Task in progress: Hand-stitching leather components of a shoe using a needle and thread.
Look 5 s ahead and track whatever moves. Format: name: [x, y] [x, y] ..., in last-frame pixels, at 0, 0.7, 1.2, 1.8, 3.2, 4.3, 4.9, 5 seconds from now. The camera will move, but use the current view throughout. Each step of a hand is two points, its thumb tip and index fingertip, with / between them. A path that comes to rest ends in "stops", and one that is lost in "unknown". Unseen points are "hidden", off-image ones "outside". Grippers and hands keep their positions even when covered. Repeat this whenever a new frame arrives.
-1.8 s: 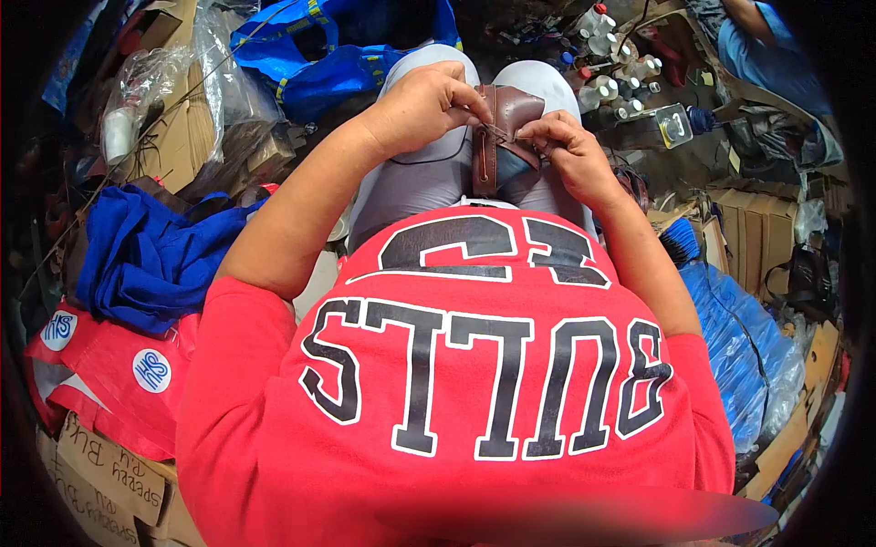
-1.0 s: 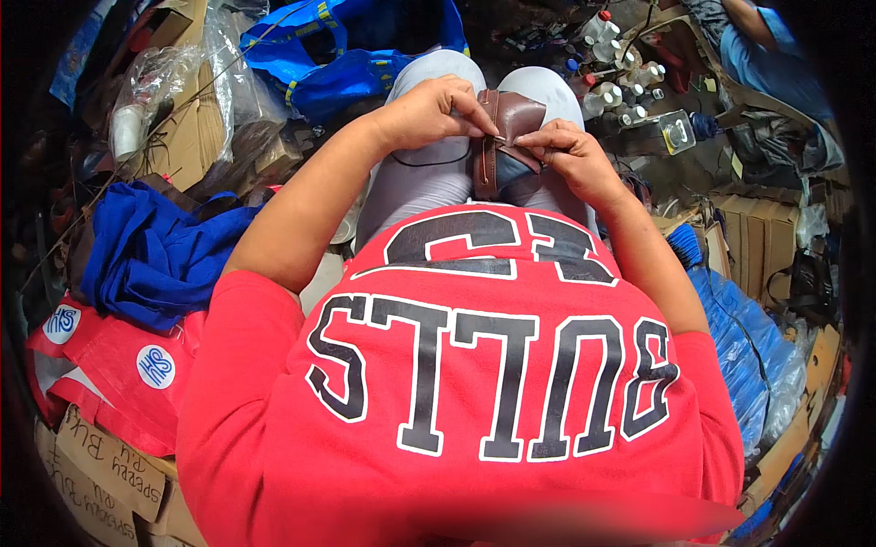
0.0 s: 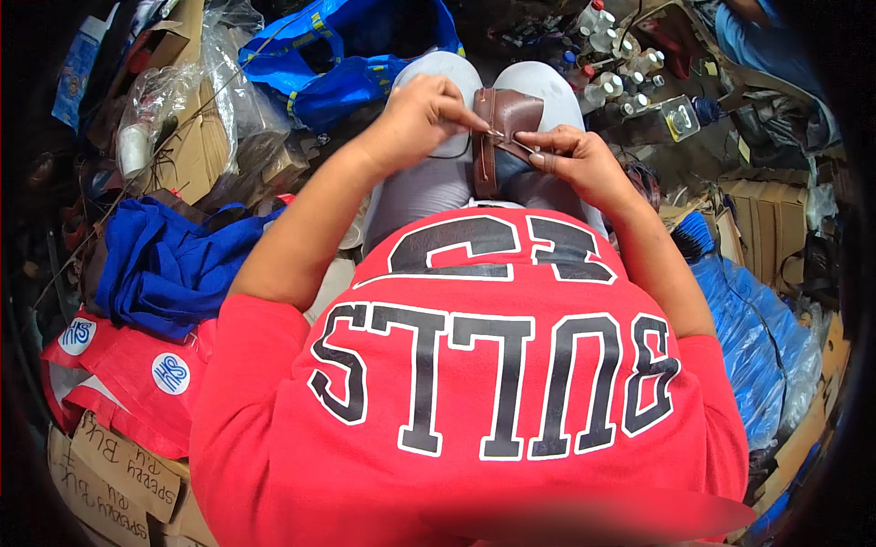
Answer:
metal sewing needle: [520, 145] [502, 136] [500, 135] [507, 144] [504, 149] hidden hidden hidden
dark stitching thread: [449, 155] [430, 148] [440, 152] [455, 153] hidden hidden hidden hidden
left hand: [463, 130]/[482, 125] [469, 125]/[482, 119] [452, 125]/[467, 121] [459, 144]/[474, 136] [473, 145]/[477, 135] [476, 118]/[476, 107] [464, 139]/[478, 138] [464, 140]/[477, 139]
right hand: [533, 163]/[520, 141] [535, 150]/[517, 134] [538, 151]/[517, 137] [531, 155]/[513, 141] [516, 161]/[507, 140] [512, 124]/[519, 122] [533, 153]/[520, 150] [536, 153]/[521, 152]

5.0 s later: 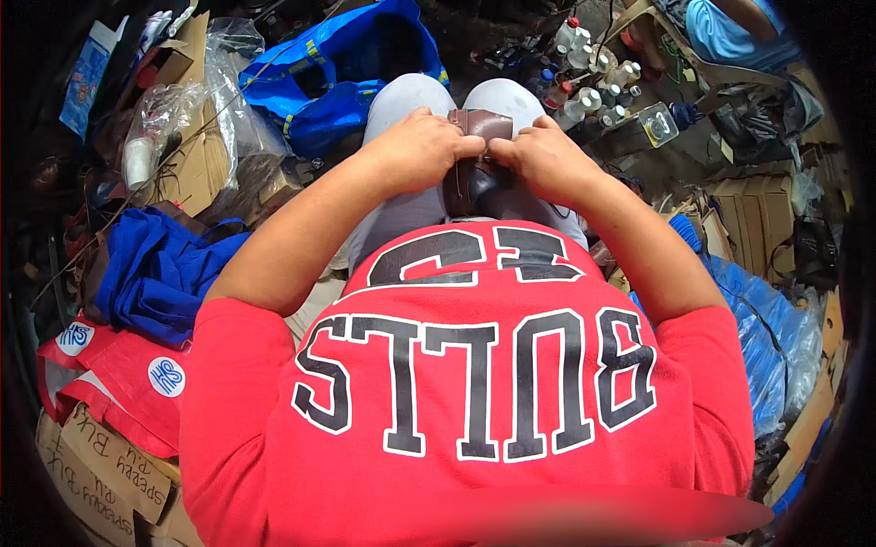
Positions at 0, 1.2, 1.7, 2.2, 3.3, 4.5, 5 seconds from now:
metal sewing needle: hidden hidden [502, 142] [489, 151] [468, 149] [475, 148] [464, 149]
metal sewing needle: hidden hidden hidden hidden [458, 139] [466, 143] [485, 151]
dark stitching thread: hidden [422, 134] [420, 137] [418, 138] [387, 98] [394, 88] [392, 97]
left hand: [447, 154]/[459, 153] [358, 135]/[358, 101] [456, 139]/[468, 99] [456, 140]/[468, 102] [434, 136]/[450, 124] [444, 143]/[461, 138] [453, 158]/[456, 143]
right hand: [515, 163]/[501, 164] [615, 155]/[606, 142] [519, 153]/[518, 144] [502, 153]/[498, 146] [523, 158]/[496, 148] [511, 156]/[486, 144] [492, 164]/[485, 148]

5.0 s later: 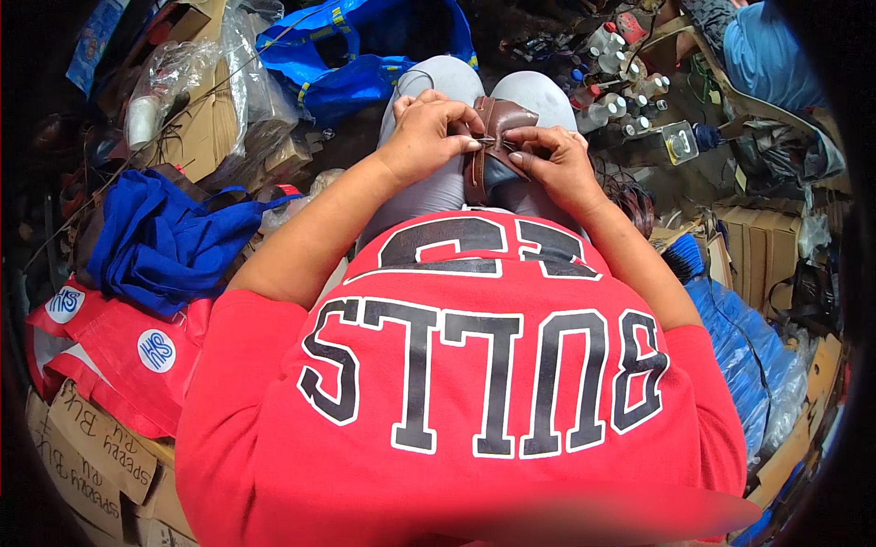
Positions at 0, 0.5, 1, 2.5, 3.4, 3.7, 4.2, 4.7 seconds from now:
metal sewing needle: [487, 141] hidden hidden [529, 152] [513, 138] [509, 141] [492, 137] [498, 138]
metal sewing needle: [508, 145] hidden hidden hidden hidden hidden [483, 125] [490, 132]
dark stitching thread: [418, 77] [410, 81] [418, 88] [431, 131] [439, 132] [444, 133] hidden hidden
left hand: [474, 148]/[479, 133] [481, 131]/[482, 120] [470, 133]/[486, 132] [479, 116]/[490, 91] [489, 128]/[510, 94] [491, 133]/[507, 97] [451, 121]/[475, 109] [466, 127]/[480, 126]
right hand: [513, 160]/[508, 143] [516, 143]/[518, 142] [521, 146]/[509, 140] [547, 161]/[542, 151] [530, 148]/[522, 139] [521, 147]/[518, 139] [545, 158]/[520, 141] [550, 152]/[517, 136]

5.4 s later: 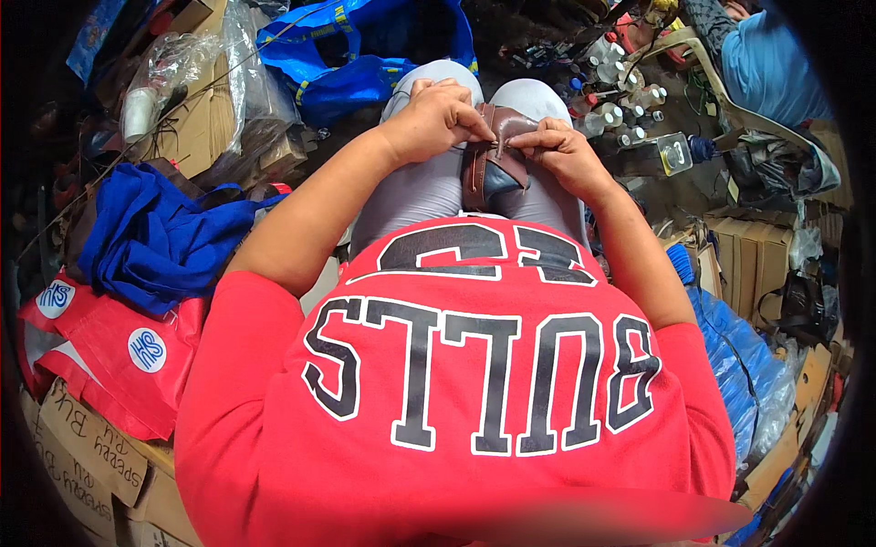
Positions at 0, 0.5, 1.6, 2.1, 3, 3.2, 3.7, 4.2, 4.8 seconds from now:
brown leather shoe upper: [497, 153] [495, 155] [500, 150] [500, 150] [517, 165] [518, 148] [521, 141] stops
metal sewing needle: [498, 145] [486, 141] hidden hidden hidden hidden hidden [543, 145] [523, 143]
dark stitching thread: hidden hidden [441, 126] [439, 123] [448, 194] [447, 159] [445, 77] hidden hidden
left hand: [465, 138]/[486, 140] [476, 144]/[482, 131] [375, 122]/[387, 121] [346, 50]/[351, 55] [514, 151]/[519, 104] [511, 147]/[531, 96] [521, 138]/[526, 99] [503, 132]/[514, 94] [505, 133]/[517, 92]
right hand: [535, 162]/[512, 146] [507, 157]/[505, 142] [585, 166]/[579, 163] [573, 117]/[570, 135] [553, 160]/[550, 140] [543, 147]/[553, 131] [551, 132]/[557, 109] [554, 160]/[551, 152] [535, 150]/[535, 141]

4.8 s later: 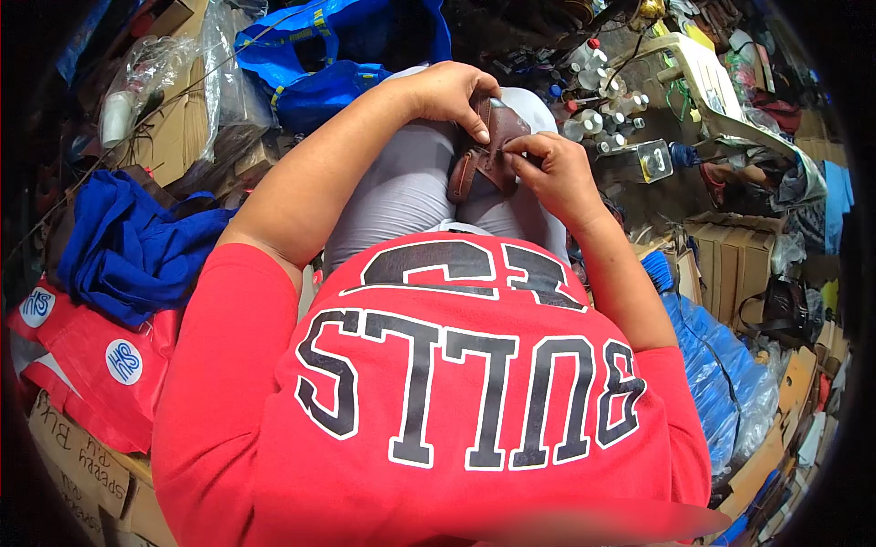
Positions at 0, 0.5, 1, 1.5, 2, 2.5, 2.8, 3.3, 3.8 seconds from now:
dark stitching thread: hidden hidden [447, 93] [452, 92] [447, 90] [450, 92] [452, 94] [453, 93] [429, 116]
left hand: [479, 141]/[493, 99] [481, 132]/[494, 89] [446, 137]/[460, 130] [458, 145]/[476, 141] [455, 144]/[465, 138] [471, 138]/[468, 133] [458, 144]/[465, 140] [458, 145]/[476, 143] [340, 98]/[341, 100]
right hand: [509, 159]/[510, 150] [504, 158]/[508, 150] [533, 165]/[506, 146] [534, 162]/[504, 146] [512, 159]/[499, 144] [498, 152]/[503, 146] [519, 155]/[512, 150] [515, 151]/[508, 152] [619, 145]/[614, 145]

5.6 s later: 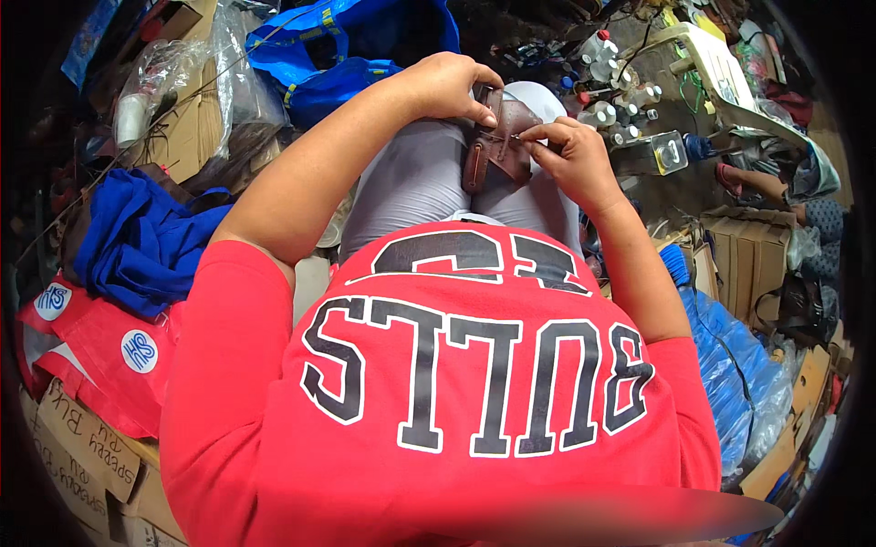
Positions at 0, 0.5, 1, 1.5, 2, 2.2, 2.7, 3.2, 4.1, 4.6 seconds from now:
metal sewing needle: [515, 137] [503, 137] [498, 135] [495, 139] [493, 138] [493, 139] [495, 138] [495, 135] [480, 134] hidden
metal sewing needle: hidden hidden hidden hidden [486, 134] [488, 135] hidden hidden [520, 134] hidden
dark stitching thread: hidden hidden [457, 130] [462, 136] [507, 100] [508, 98] hidden hidden hidden [429, 96]
left hand: [485, 122]/[497, 86] [493, 124]/[501, 89] [478, 109]/[494, 93] [461, 114]/[493, 101] [461, 134]/[480, 130] [462, 136]/[481, 132] [464, 138]/[484, 136] [464, 134]/[491, 132] [460, 136]/[459, 129] [456, 148]/[471, 145]
right hand: [531, 146]/[527, 138] [517, 145]/[515, 134] [532, 146]/[519, 131] [528, 160]/[513, 145] [545, 147]/[514, 134] [547, 149]/[513, 133] [537, 152]/[510, 135] [533, 153]/[508, 135] [535, 142]/[536, 138] [528, 152]/[519, 151]

